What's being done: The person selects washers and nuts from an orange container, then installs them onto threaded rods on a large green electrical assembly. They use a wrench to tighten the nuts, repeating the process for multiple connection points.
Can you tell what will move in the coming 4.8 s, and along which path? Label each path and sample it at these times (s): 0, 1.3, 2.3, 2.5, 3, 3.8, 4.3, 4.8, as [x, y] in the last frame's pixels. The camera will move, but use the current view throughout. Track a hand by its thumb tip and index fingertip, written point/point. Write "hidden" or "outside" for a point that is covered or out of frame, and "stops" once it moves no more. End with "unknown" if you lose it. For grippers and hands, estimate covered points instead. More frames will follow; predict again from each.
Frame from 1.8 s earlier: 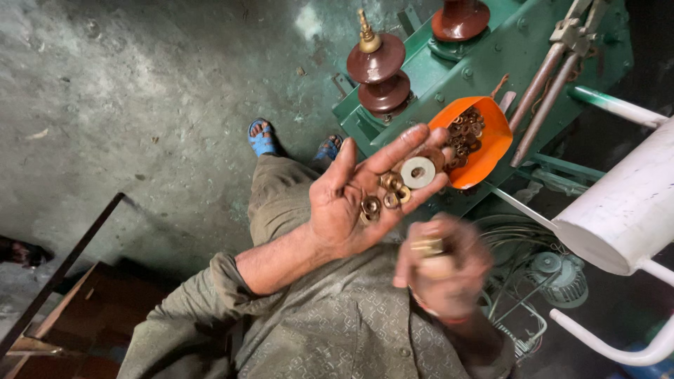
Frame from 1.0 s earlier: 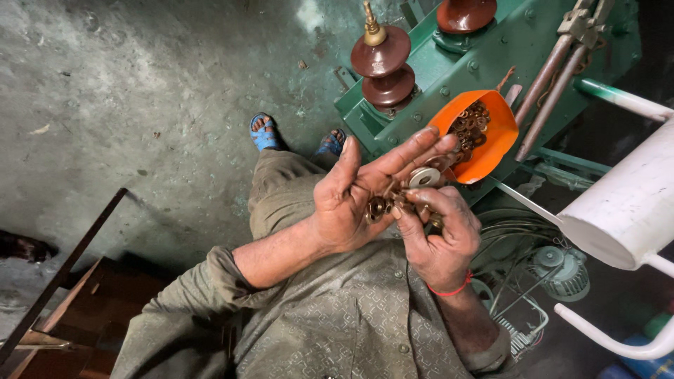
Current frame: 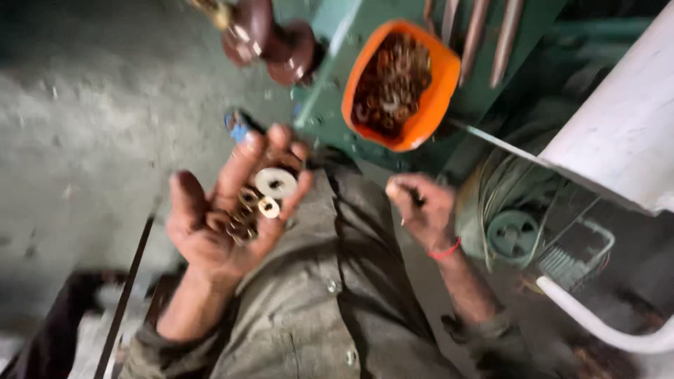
handful of brass nuts and copper washers: [249, 211] [281, 216] outside outside outside hidden hidden hidden
large silver flat washer: [276, 183] [306, 178] outside outside outside hidden hidden hidden
small bunch of brass nuts: [414, 197] [383, 197] outside outside outside hidden hidden hidden
left hand: [179, 174]/[262, 150] [203, 187]/[292, 117] outside outside outside unknown
right hand: [395, 186]/[394, 181] [401, 174]/[375, 186] outside outside outside unknown

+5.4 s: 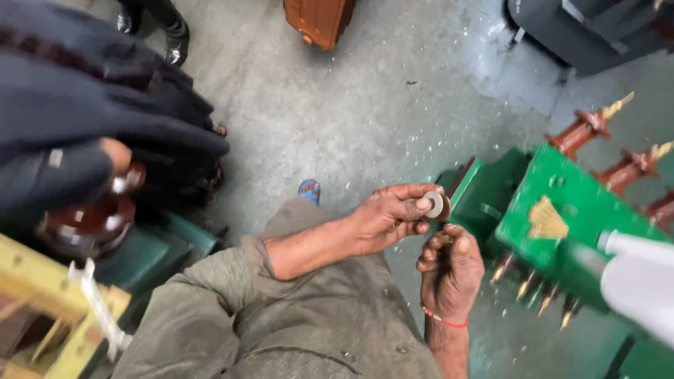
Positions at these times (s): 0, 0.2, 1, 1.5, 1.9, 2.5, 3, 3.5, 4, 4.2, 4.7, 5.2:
handful of brass nuts and copper washers: [443, 206] [446, 109] hidden hidden hidden outside outside outside outside outside outside outside
large silver flat washer: [432, 204] [433, 110] outside outside outside outside outside hidden hidden hidden hidden hidden
small bunch of brass nuts: [447, 247] hidden hidden hidden outside hidden hidden hidden hidden hidden outside hidden
left hand: [423, 208]/[439, 196] [426, 114]/[440, 102] outside outside outside outside outside outside outside outside outside outside
right hand: [465, 240]/[448, 228] [473, 114]/[457, 110] outside outside outside outside outside outside outside outside outside outside

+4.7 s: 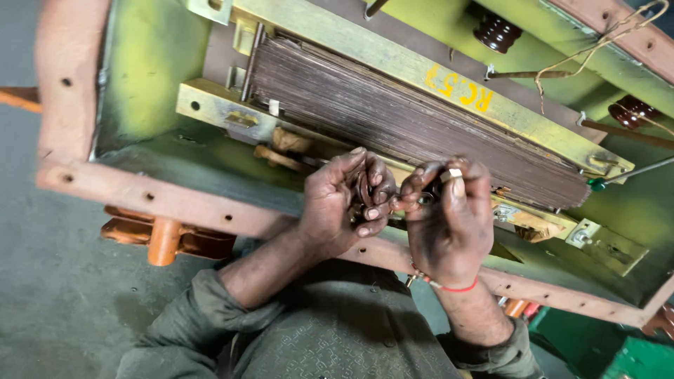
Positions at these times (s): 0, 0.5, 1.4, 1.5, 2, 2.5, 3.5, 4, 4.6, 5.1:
handful of brass nuts and copper washers: [362, 194] [355, 239] hidden hidden hidden hidden hidden hidden hidden hidden
brass hex nut: [453, 175] [399, 181] [346, 187] [345, 188] [342, 191] stops
left hand: [353, 149]/[368, 180] [339, 210]/[387, 191] [312, 157]/[303, 169] [319, 168]/[298, 171] [299, 171]/[297, 169] [296, 177]/[299, 174] [294, 175]/[288, 173] stops
right hand: [458, 187]/[450, 172] [392, 244]/[395, 238] [355, 191]/[352, 185] [351, 190]/[349, 185] [346, 195]/[345, 190] [351, 193]/[344, 187] [344, 193]/[343, 189] [347, 192]/[341, 189] [342, 189]/[343, 189] [337, 190]/[345, 184]

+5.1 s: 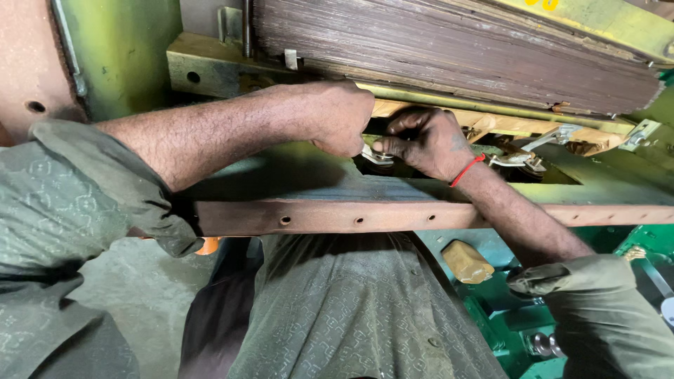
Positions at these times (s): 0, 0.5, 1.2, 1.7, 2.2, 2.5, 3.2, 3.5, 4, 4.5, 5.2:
left hand: [334, 140]/[326, 140] [340, 140]/[330, 137] [338, 142]/[327, 144] [338, 140]/[325, 142] [345, 140]/[336, 137] [348, 142]/[371, 126] [343, 143]/[344, 138] [341, 144]/[335, 140] [338, 144]/[327, 145] [344, 143]/[340, 140] [344, 143]/[344, 140]
right hand: [382, 145]/[390, 136] [384, 144]/[386, 136] [387, 137]/[388, 131] [406, 126]/[398, 130] [406, 125]/[394, 121] [401, 129]/[389, 130] [399, 144]/[389, 133] [403, 138]/[392, 130] [400, 133]/[398, 128] [394, 137]/[389, 125] [385, 154]/[382, 141]

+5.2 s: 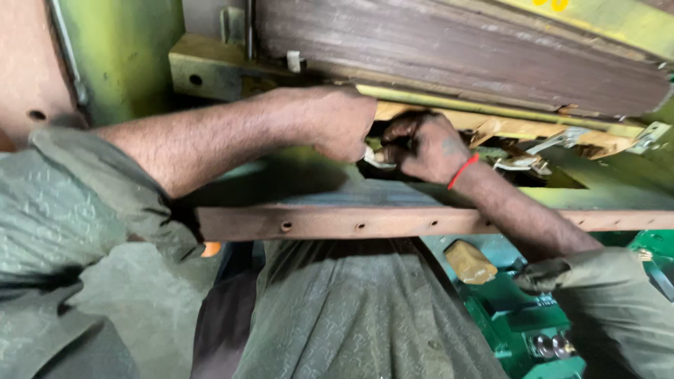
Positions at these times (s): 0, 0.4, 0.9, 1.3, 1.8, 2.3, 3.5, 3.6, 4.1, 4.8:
handful of brass nuts and copper washers: hidden hidden hidden hidden hidden hidden [463, 205] [474, 214] [495, 214] [434, 198]
small brass washer: hidden hidden hidden hidden hidden hidden hidden hidden [528, 220] [494, 149]
left hand: [346, 146]/[346, 142] [347, 147]/[340, 140] [343, 145]/[335, 142] [347, 147]/[336, 146] [348, 145]/[345, 145] [350, 144]/[339, 140] [451, 165]/[510, 168] [461, 172]/[522, 172] [475, 172]/[546, 163] [403, 156]/[441, 190]
right hand: [388, 156]/[385, 144] [397, 156]/[388, 137] [394, 162]/[376, 143] [393, 163]/[377, 151] [395, 162]/[385, 154] [415, 163]/[386, 155] [517, 242]/[554, 227] [510, 249]/[541, 237] [535, 230]/[552, 219] [502, 145]/[492, 138]

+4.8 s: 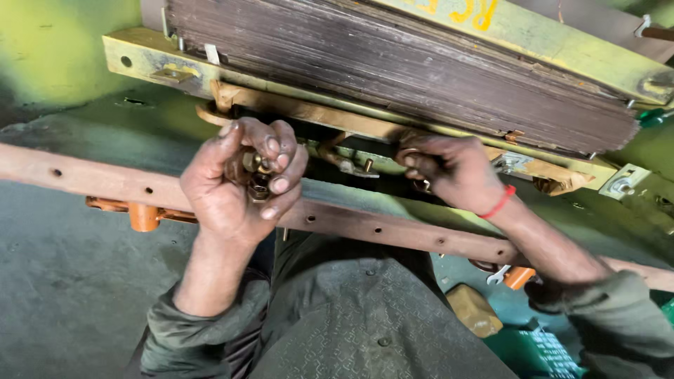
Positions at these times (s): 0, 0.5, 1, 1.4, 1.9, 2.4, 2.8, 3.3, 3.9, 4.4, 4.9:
handful of brass nuts and copper washers: [258, 174] [257, 150] [324, 162] [352, 182] hidden hidden hidden hidden hidden hidden hidden
small brass washer: [409, 160] [362, 168] hidden hidden hidden hidden hidden hidden hidden hidden hidden
brass hex nut: hidden hidden hidden [388, 168] [399, 154] [373, 159] [370, 164] [369, 160] [356, 156] [365, 160] [362, 155]
left hand: [222, 126]/[263, 166] [231, 109]/[269, 143] [292, 111]/[362, 104] [333, 134]/[399, 121] [354, 113]/[362, 121] [326, 167]/[331, 168] [325, 167]/[335, 162] [326, 166]/[336, 160] [323, 164]/[333, 161] [322, 166]/[331, 164] [319, 164]/[322, 169]
right hand: [417, 157]/[406, 148] [403, 191]/[384, 182] [414, 174]/[407, 156] [395, 177]/[401, 157] [395, 154]/[402, 142] [385, 163]/[371, 149] [378, 165]/[371, 156] [370, 162]/[370, 154] [361, 156]/[372, 152] [371, 164]/[365, 149] [364, 159]/[354, 142]

